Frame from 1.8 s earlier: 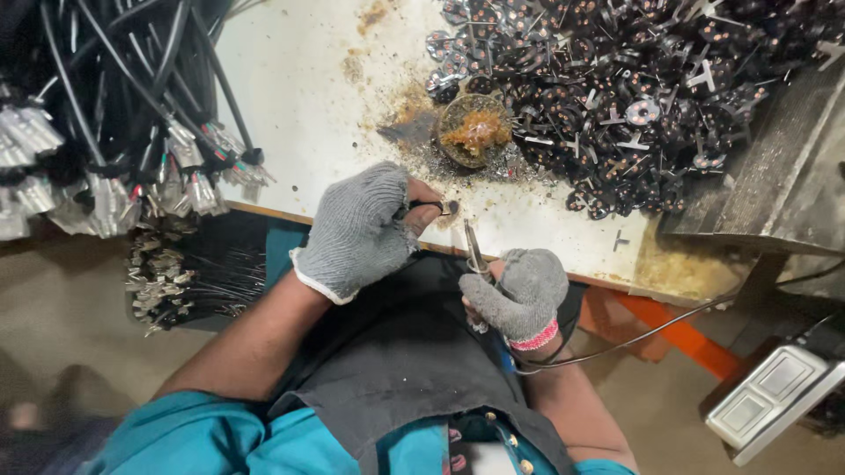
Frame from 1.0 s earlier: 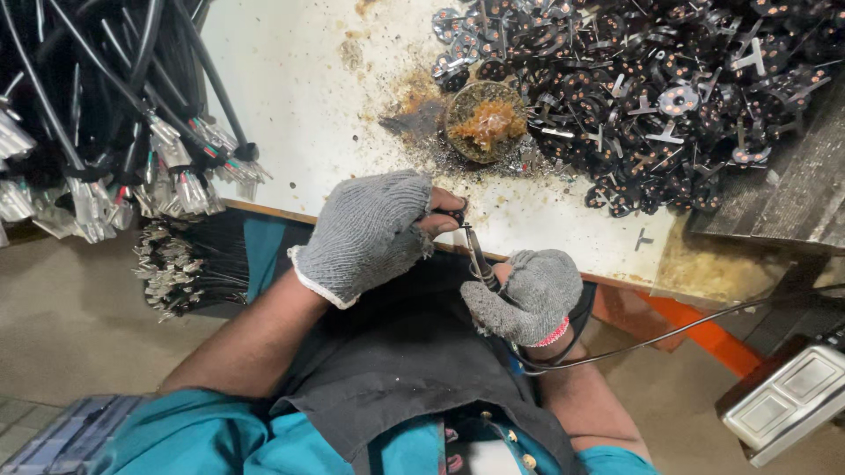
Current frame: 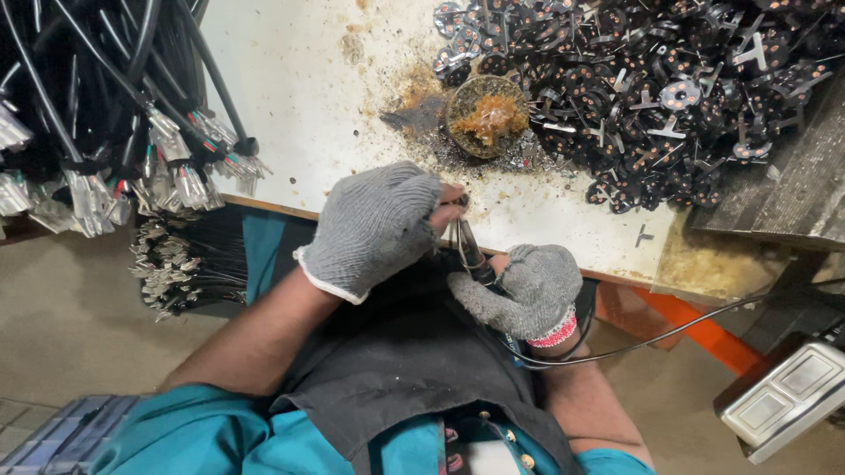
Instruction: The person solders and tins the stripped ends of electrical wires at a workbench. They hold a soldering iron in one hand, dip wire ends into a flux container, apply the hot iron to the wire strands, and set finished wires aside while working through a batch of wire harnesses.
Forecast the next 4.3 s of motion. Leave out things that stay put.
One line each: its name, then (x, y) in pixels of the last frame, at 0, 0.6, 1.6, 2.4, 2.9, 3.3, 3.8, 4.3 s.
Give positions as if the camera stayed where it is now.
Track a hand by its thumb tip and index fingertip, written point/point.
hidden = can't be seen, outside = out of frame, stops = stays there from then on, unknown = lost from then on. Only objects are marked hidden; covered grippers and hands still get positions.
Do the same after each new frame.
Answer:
blue-handled soldering iron: (486, 276) (531, 310) (587, 305) (506, 284) (527, 289) (545, 247) (558, 248) (713, 261)
black round contact disc: (461, 201) (469, 211) (477, 242) (443, 233) (454, 216) (460, 214) (489, 204) (506, 190)
black sleeved wire harness: (434, 211) (436, 213) hidden (429, 236) (455, 270) (411, 295) hidden hidden
left hand: (458, 214)/(455, 195) (462, 228)/(452, 217) (452, 256)/(466, 244) (414, 289)/(446, 256) (438, 263)/(453, 234) (400, 260)/(366, 254) (84, 58)/(23, 14) (450, 282)/(460, 258)
right hand: (460, 287)/(471, 261) (499, 316)/(502, 289) (552, 304)/(555, 266) (468, 263)/(474, 237) (494, 260)/(506, 245) (504, 211)/(552, 194) (488, 214)/(523, 207) (611, 249)/(606, 224)

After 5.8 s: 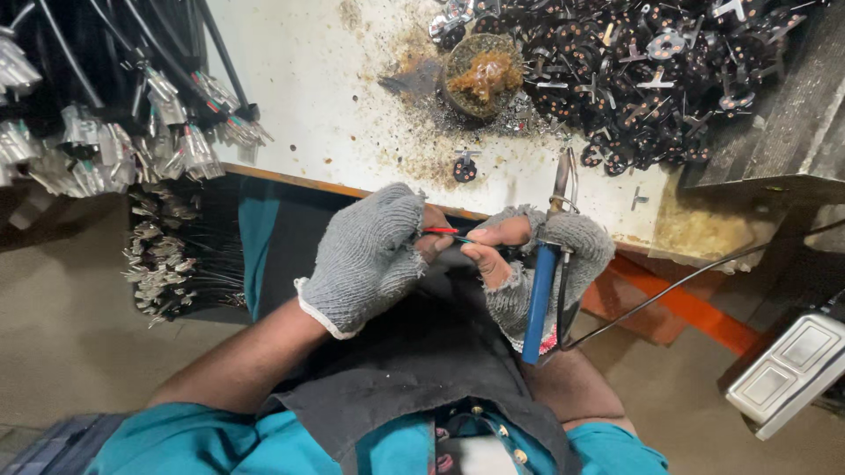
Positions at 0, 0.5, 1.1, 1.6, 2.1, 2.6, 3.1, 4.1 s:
blue-handled soldering iron: (549, 251) (551, 237) (574, 240) (545, 180) (529, 180) (529, 205) (529, 249) (503, 254)
black sleeved wire harness: (425, 232) (428, 241) (435, 251) (409, 67) (418, 78) (420, 171) (437, 172) (444, 167)
left hand: (443, 248)/(437, 230) (450, 260)/(447, 239) (460, 237)/(440, 223) (449, 77)/(428, 72) (455, 82)/(436, 76) (439, 179)/(430, 166) (448, 181)/(438, 169) (450, 185)/(438, 156)
right hand: (467, 240)/(489, 229) (472, 244)/(486, 235) (496, 221)/(536, 208) (496, 157)/(505, 151) (480, 164)/(499, 143) (474, 189)/(489, 169) (494, 244)/(516, 205) (477, 237)/(476, 216)

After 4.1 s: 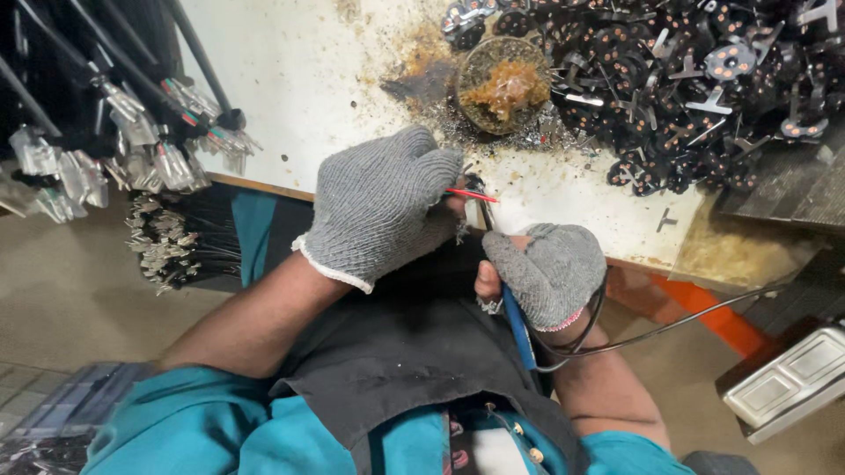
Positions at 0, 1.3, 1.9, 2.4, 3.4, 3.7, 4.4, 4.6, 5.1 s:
blue-handled soldering iron: (507, 284) (509, 283) (533, 287) (510, 287) (530, 224) (527, 226) (553, 254) stops
black round contact disc: (471, 186) (471, 186) (471, 186) (471, 186) (458, 183) (460, 188) (457, 167) stops
black sleeved wire harness: (449, 193) (445, 191) (445, 192) (442, 190) (440, 193) (434, 194) (427, 223) (433, 226) (439, 230)
left hand: (455, 210)/(442, 182) (449, 199)/(441, 177) (447, 204)/(437, 180) (444, 201)/(441, 170) (444, 206)/(431, 181) (437, 208)/(430, 188) (447, 232)/(436, 223) (441, 236)/(436, 226) (457, 254)/(447, 235)
right hand: (481, 260)/(481, 242) (484, 262)/(489, 245) (502, 260)/(510, 239) (478, 267)/(491, 245) (472, 199)/(484, 189) (473, 208)/(505, 199) (465, 228)/(493, 229) (476, 231)/(507, 225) (477, 240)/(483, 236)

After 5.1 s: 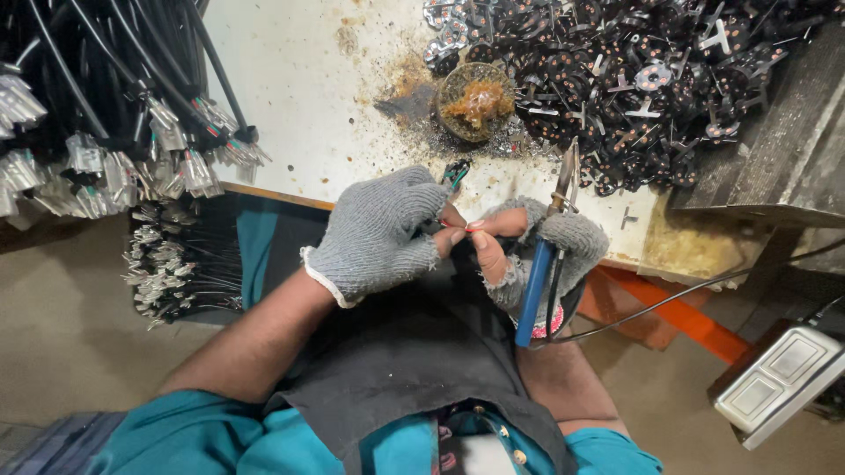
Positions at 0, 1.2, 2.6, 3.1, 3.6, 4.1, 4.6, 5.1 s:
blue-handled soldering iron: (548, 243) (547, 212) (534, 250) (542, 240) (492, 233) (496, 227) (500, 239) (509, 276)
black round contact disc: (457, 170) (419, 43) (457, 212) (466, 214) (446, 211) (443, 200) stops
black sleeved wire harness: (441, 224) (401, 92) (415, 239) (423, 241) (424, 221) (424, 209) (423, 214) (435, 201)
left hand: (459, 243)/(449, 226) (431, 109)/(414, 97) (438, 270)/(423, 256) (442, 275)/(429, 264) (432, 244)/(419, 223) (430, 216)/(422, 203) (435, 213)/(425, 203) (433, 209)/(423, 200)
right hand: (476, 234)/(482, 231) (490, 187)/(498, 187) (448, 229)/(475, 206) (463, 223)/(482, 202) (458, 218)/(459, 203) (451, 214)/(460, 195) (453, 230)/(463, 203) (480, 257)/(485, 244)

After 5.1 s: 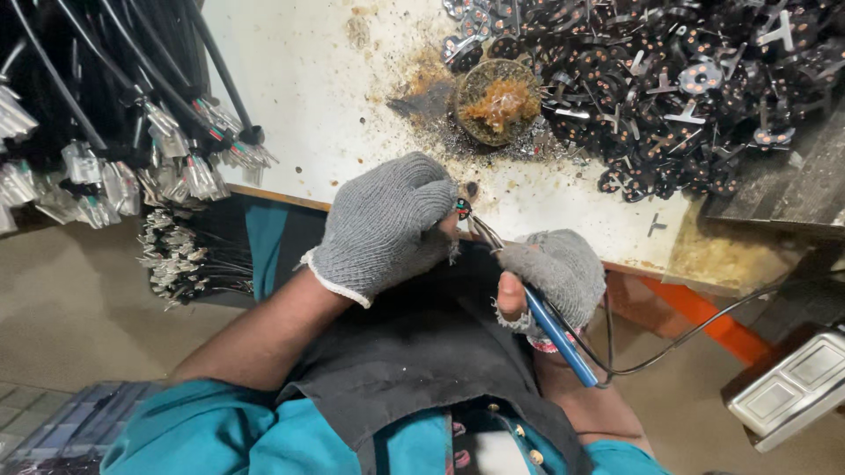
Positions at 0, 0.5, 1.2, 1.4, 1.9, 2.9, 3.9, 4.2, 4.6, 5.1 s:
blue-handled soldering iron: (528, 293) (503, 296) (518, 299) (518, 299) (503, 302) (543, 292) (539, 238) (535, 233) (544, 215) (498, 262)
black round contact disc: hidden hidden hidden hidden hidden hidden (494, 208) (490, 202) (501, 189) (495, 197)
black sleeved wire harness: (452, 211) (453, 212) (454, 214) (454, 213) (403, 229) (296, 264) (291, 275) (291, 276) (289, 281) (286, 274)
right hand: (498, 272)/(504, 256) (481, 268)/(488, 293) (489, 268)/(501, 274) (481, 270)/(495, 269) (467, 290)/(477, 274) (499, 288)/(527, 254) (502, 207)/(517, 199) (502, 202)/(507, 195) (502, 197)/(509, 187) (481, 221)/(485, 222)

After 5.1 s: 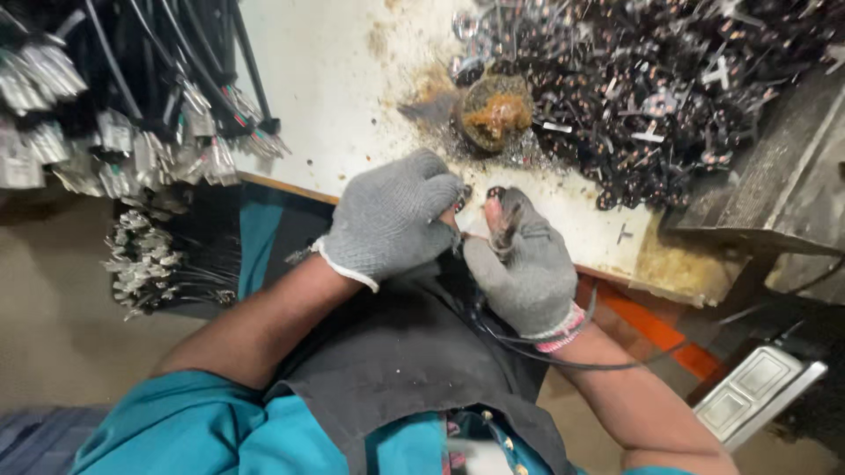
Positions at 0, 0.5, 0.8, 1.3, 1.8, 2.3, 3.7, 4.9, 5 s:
blue-handled soldering iron: (499, 251) (516, 243) (533, 260) (541, 255) (522, 251) (507, 230) (547, 239) (561, 255) (564, 234)
black round contact disc: (496, 194) (485, 196) (486, 197) (491, 197) (487, 202) (474, 191) stops
black sleeved wire harness: (301, 255) (303, 254) (302, 254) (404, 244) hidden hidden hidden hidden hidden
black sleeved wire harness: hidden hidden hidden hidden hidden outside (447, 236) (431, 220) (416, 154)
left hand: (447, 216)/(450, 202) (447, 211)/(447, 201) (445, 213)/(449, 197) (384, 254)/(388, 210) (572, 1)/outside (188, 32)/outside (442, 259)/(459, 234) (443, 218)/(433, 204) (446, 165)/(422, 155)
right hand: (485, 213)/(489, 214) (485, 203)/(486, 214) (495, 224)/(499, 199) (494, 228)/(505, 206) (506, 216)/(504, 183) (496, 203)/(485, 187) (477, 234)/(482, 231) (544, 229)/(511, 231) (511, 203)/(522, 202)

